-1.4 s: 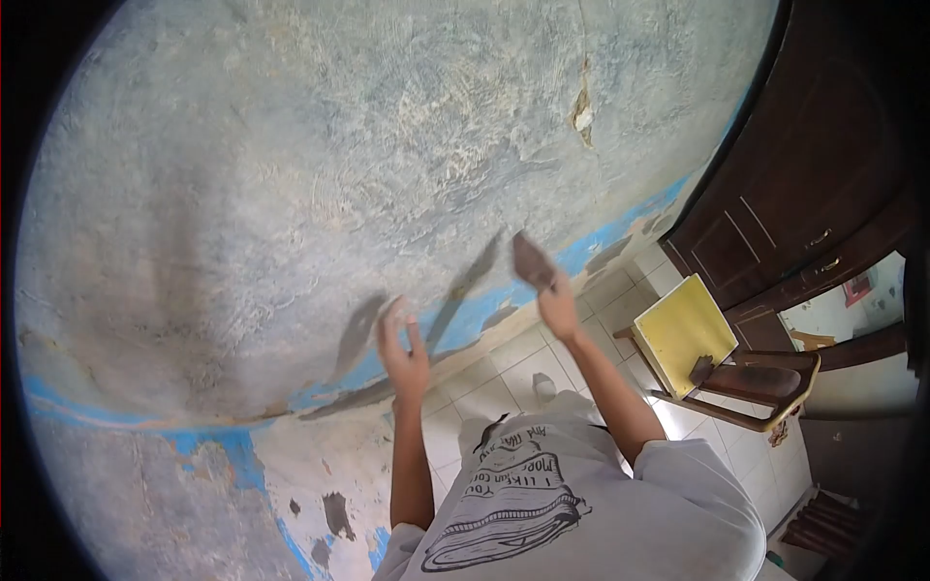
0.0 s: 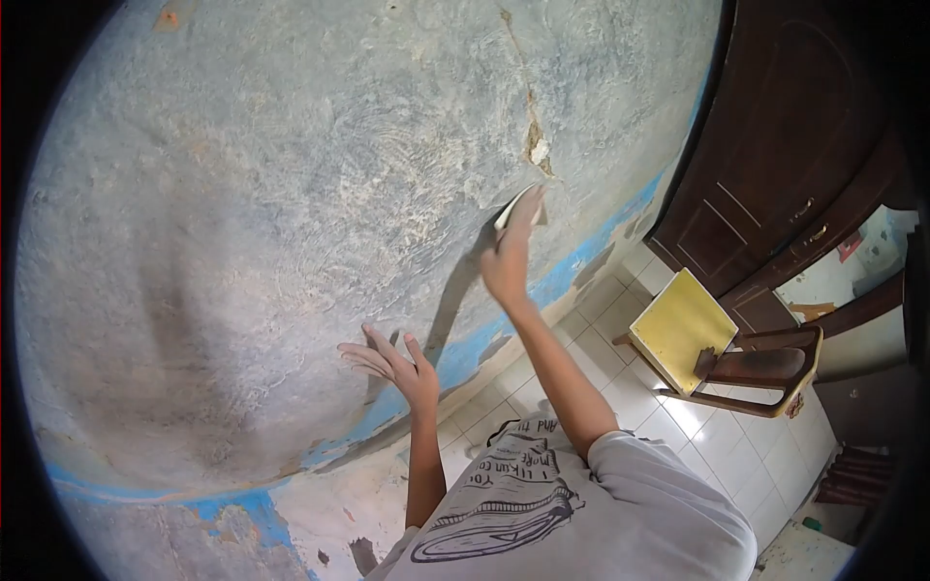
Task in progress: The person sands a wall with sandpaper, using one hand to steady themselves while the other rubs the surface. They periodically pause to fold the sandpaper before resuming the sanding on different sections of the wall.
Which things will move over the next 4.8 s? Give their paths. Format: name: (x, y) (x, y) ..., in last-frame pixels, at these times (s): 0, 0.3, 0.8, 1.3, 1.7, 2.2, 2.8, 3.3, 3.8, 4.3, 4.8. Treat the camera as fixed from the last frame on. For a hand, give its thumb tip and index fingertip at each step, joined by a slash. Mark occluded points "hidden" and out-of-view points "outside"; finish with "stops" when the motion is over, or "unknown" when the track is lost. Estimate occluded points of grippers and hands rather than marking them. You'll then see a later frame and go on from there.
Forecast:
folded reddish-brown sandpaper: (520, 212) (483, 248) (511, 218) (506, 218) (484, 235) (465, 246) (469, 230) (485, 204) (458, 230) (419, 283) (404, 300)
left hand: (408, 337)/(359, 329) (398, 338)/(351, 329) (402, 343)/(354, 331) (394, 356)/(352, 343) (393, 355)/(347, 346) (406, 360)/(367, 344) (368, 390)/(337, 372) (373, 390)/(336, 374) (375, 380)/(336, 365) (357, 400)/(316, 386) (362, 408)/(326, 392)
right hand: (493, 244)/(529, 193) (473, 278)/(496, 218) (496, 250)/(522, 190) (484, 244)/(514, 188) (464, 264)/(496, 208) (444, 277)/(471, 214) (442, 269)/(469, 205) (447, 210)/(495, 167) (424, 238)/(463, 194) (389, 293)/(418, 251) (378, 307)/(412, 269)

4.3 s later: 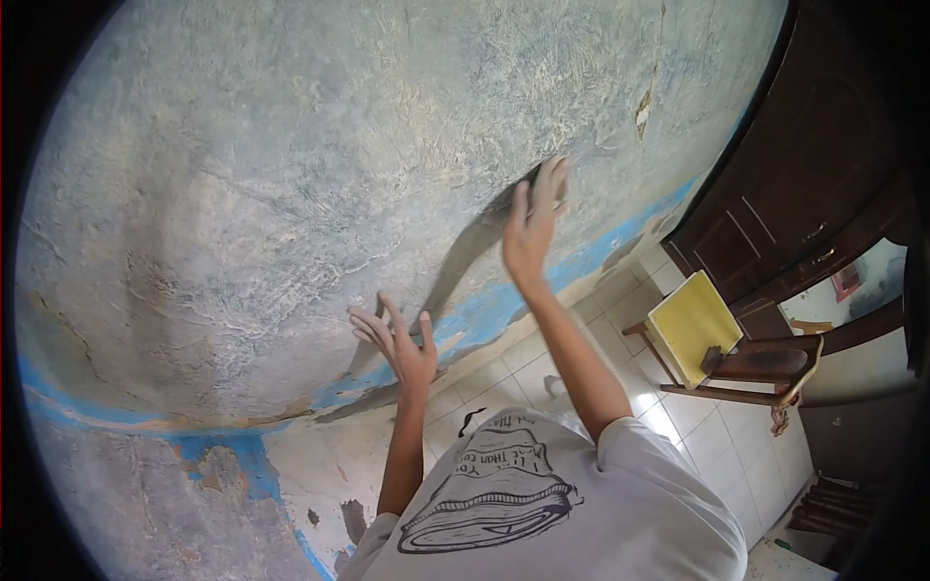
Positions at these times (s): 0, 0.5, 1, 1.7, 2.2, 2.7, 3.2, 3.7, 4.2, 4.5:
folded reddish-brown sandpaper: (548, 186) (524, 202) (496, 216) (482, 211) (525, 179) (535, 217) (580, 197) (616, 156) (641, 150) (572, 187)
left hand: (426, 314)/(384, 292) (420, 331)/(384, 307) (419, 329)/(387, 307) (427, 332)/(391, 311) (407, 327)/(363, 308) (452, 328)/(410, 303) (480, 272)/(436, 250) (461, 280)/(425, 257) (475, 289)/(427, 272) (480, 285)/(428, 270)
right hand: (518, 189)/(550, 159) (496, 203)/(536, 176) (462, 224)/(504, 188) (441, 227)/(485, 182) (490, 174)/(539, 143) (504, 222)/(538, 194) (551, 207)/(577, 176) (601, 156)/(617, 138) (629, 152)/(637, 135) (560, 205)/(578, 169)

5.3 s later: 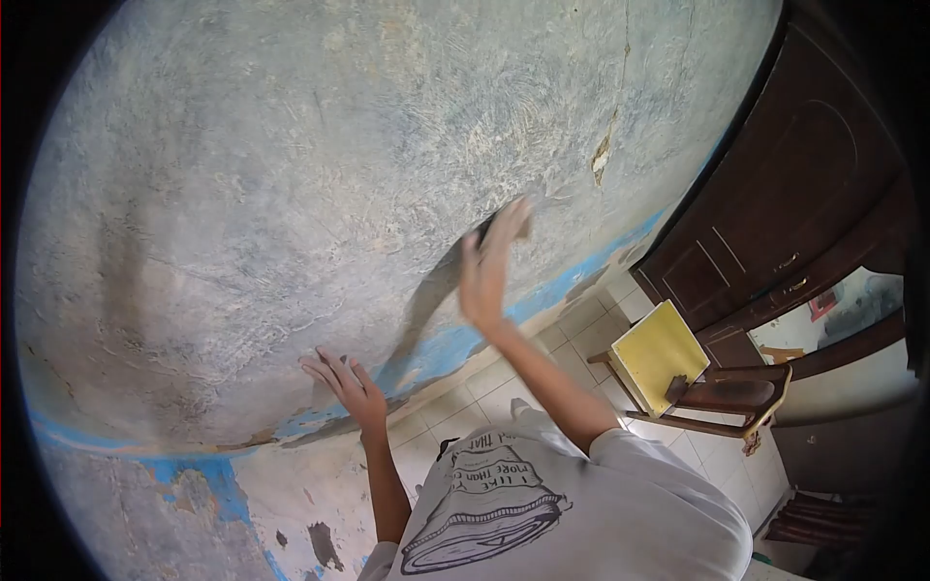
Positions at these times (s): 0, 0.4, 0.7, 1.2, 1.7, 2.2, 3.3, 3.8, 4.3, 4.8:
folded reddish-brown sandpaper: (509, 224) (528, 205) (470, 259) (496, 216) (486, 225) (459, 251) (431, 277) (453, 241) (498, 211) (468, 234)
left hand: (357, 360)/(317, 347) (362, 362)/(325, 345) (348, 374)/(312, 357) (336, 388)/(304, 370) (338, 383)/(303, 367) (340, 381)/(305, 368) (346, 379)/(302, 370) (347, 390)/(305, 376) (343, 396)/(301, 382) (336, 395)/(293, 384)
right hand: (465, 234)/(510, 203) (499, 203)/(544, 178) (432, 269)/(477, 231) (457, 221)/(506, 191) (455, 217)/(508, 192) (425, 251)/(478, 222) (402, 300)/(434, 254) (419, 249)/(473, 207) (456, 213)/(512, 182) (431, 236)/(486, 202)

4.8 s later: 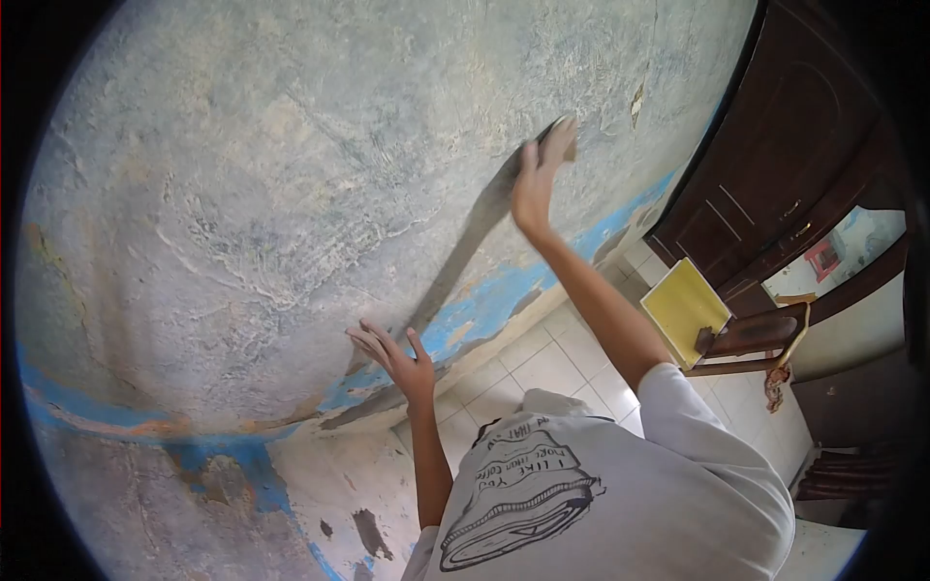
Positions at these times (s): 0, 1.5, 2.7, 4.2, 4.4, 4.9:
folded reddish-brown sandpaper: (558, 142) (598, 293) (537, 407) (345, 221) (326, 238) (275, 285)
left hand: (410, 329)/(362, 320) (571, 297)/(570, 273) (581, 408)/(537, 399) (387, 190)/(324, 227) (365, 206)/(312, 249) (314, 247)/(266, 283)
right hand: (532, 140)/(567, 120) (609, 286)/(618, 297) (583, 412)/(561, 400) (567, 214)/(550, 208) (564, 208)/(547, 199) (530, 212)/(523, 180)

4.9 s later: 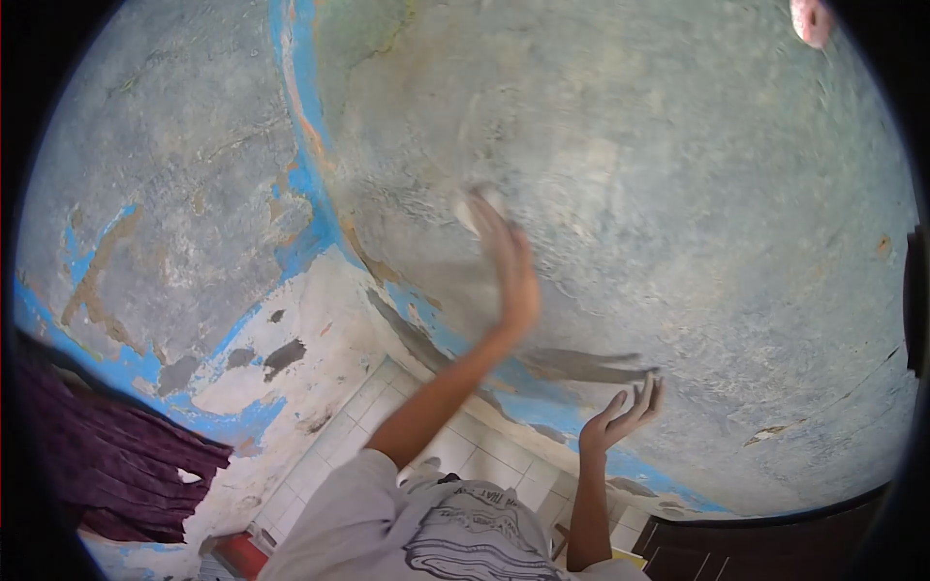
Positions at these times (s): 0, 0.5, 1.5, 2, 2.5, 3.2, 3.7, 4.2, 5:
folded reddish-brown sandpaper: (481, 209) (421, 192) (387, 175) (407, 155) (415, 137) (483, 255) (501, 217) (485, 152) (568, 314)
left hand: (524, 229)/(479, 201) (453, 207)/(420, 182) (422, 186)/(390, 167) (443, 175)/(410, 148) (460, 160)/(422, 127) (513, 284)/(489, 242) (544, 253)/(508, 202) (537, 174)/(480, 132) (603, 344)/(571, 300)
right hand: (629, 392)/(653, 373) (523, 331)/(569, 318) (515, 331)/(561, 314) (515, 336)/(564, 317) (522, 336)/(562, 319) (570, 361)/(609, 354) (582, 385)/(618, 370) (619, 401)/(661, 384) (629, 424)/(675, 407)

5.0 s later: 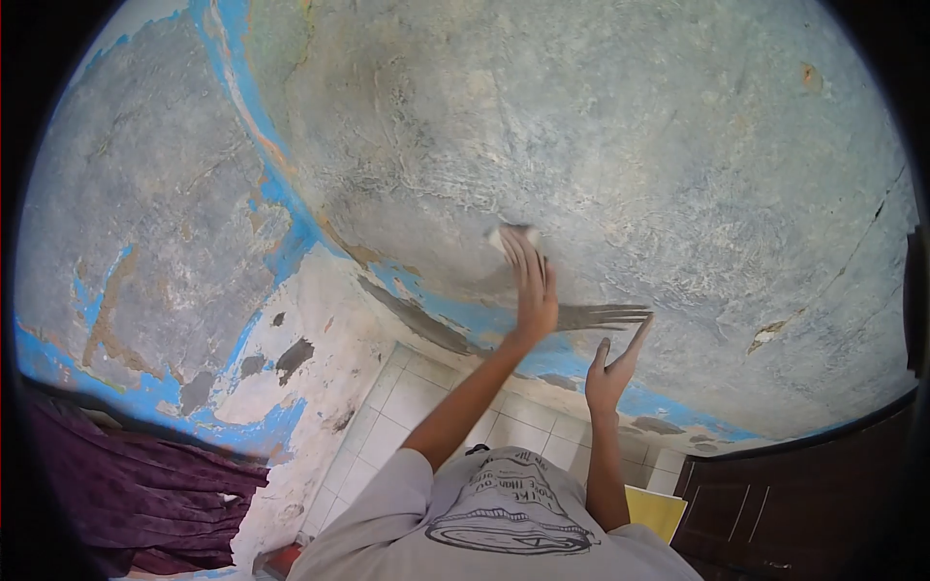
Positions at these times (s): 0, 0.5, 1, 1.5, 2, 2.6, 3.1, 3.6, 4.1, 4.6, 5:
folded reddish-brown sandpaper: (513, 240) (509, 213) (539, 236) (595, 260) (518, 225) (523, 207) (506, 229) (575, 344) (626, 319) (645, 304) (584, 285)
left hand: (554, 261)/(515, 227) (557, 229)/(505, 198) (586, 253)/(535, 224) (616, 266)/(577, 237) (543, 218)/(507, 212) (589, 234)/(537, 196) (523, 237)/(490, 222) (564, 339)/(570, 336) (509, 311)/(509, 306) (481, 256)/(475, 225) (494, 267)/(475, 228)
right hand: (609, 342)/(653, 316) (641, 353)/(682, 330) (670, 362)/(704, 345) (687, 374)/(717, 354) (696, 364)/(725, 343) (664, 349)/(691, 326) (660, 351)/(688, 328) (612, 360)/(601, 345) (601, 337)/(628, 310) (625, 287)/(658, 294) (574, 298)/(590, 274)

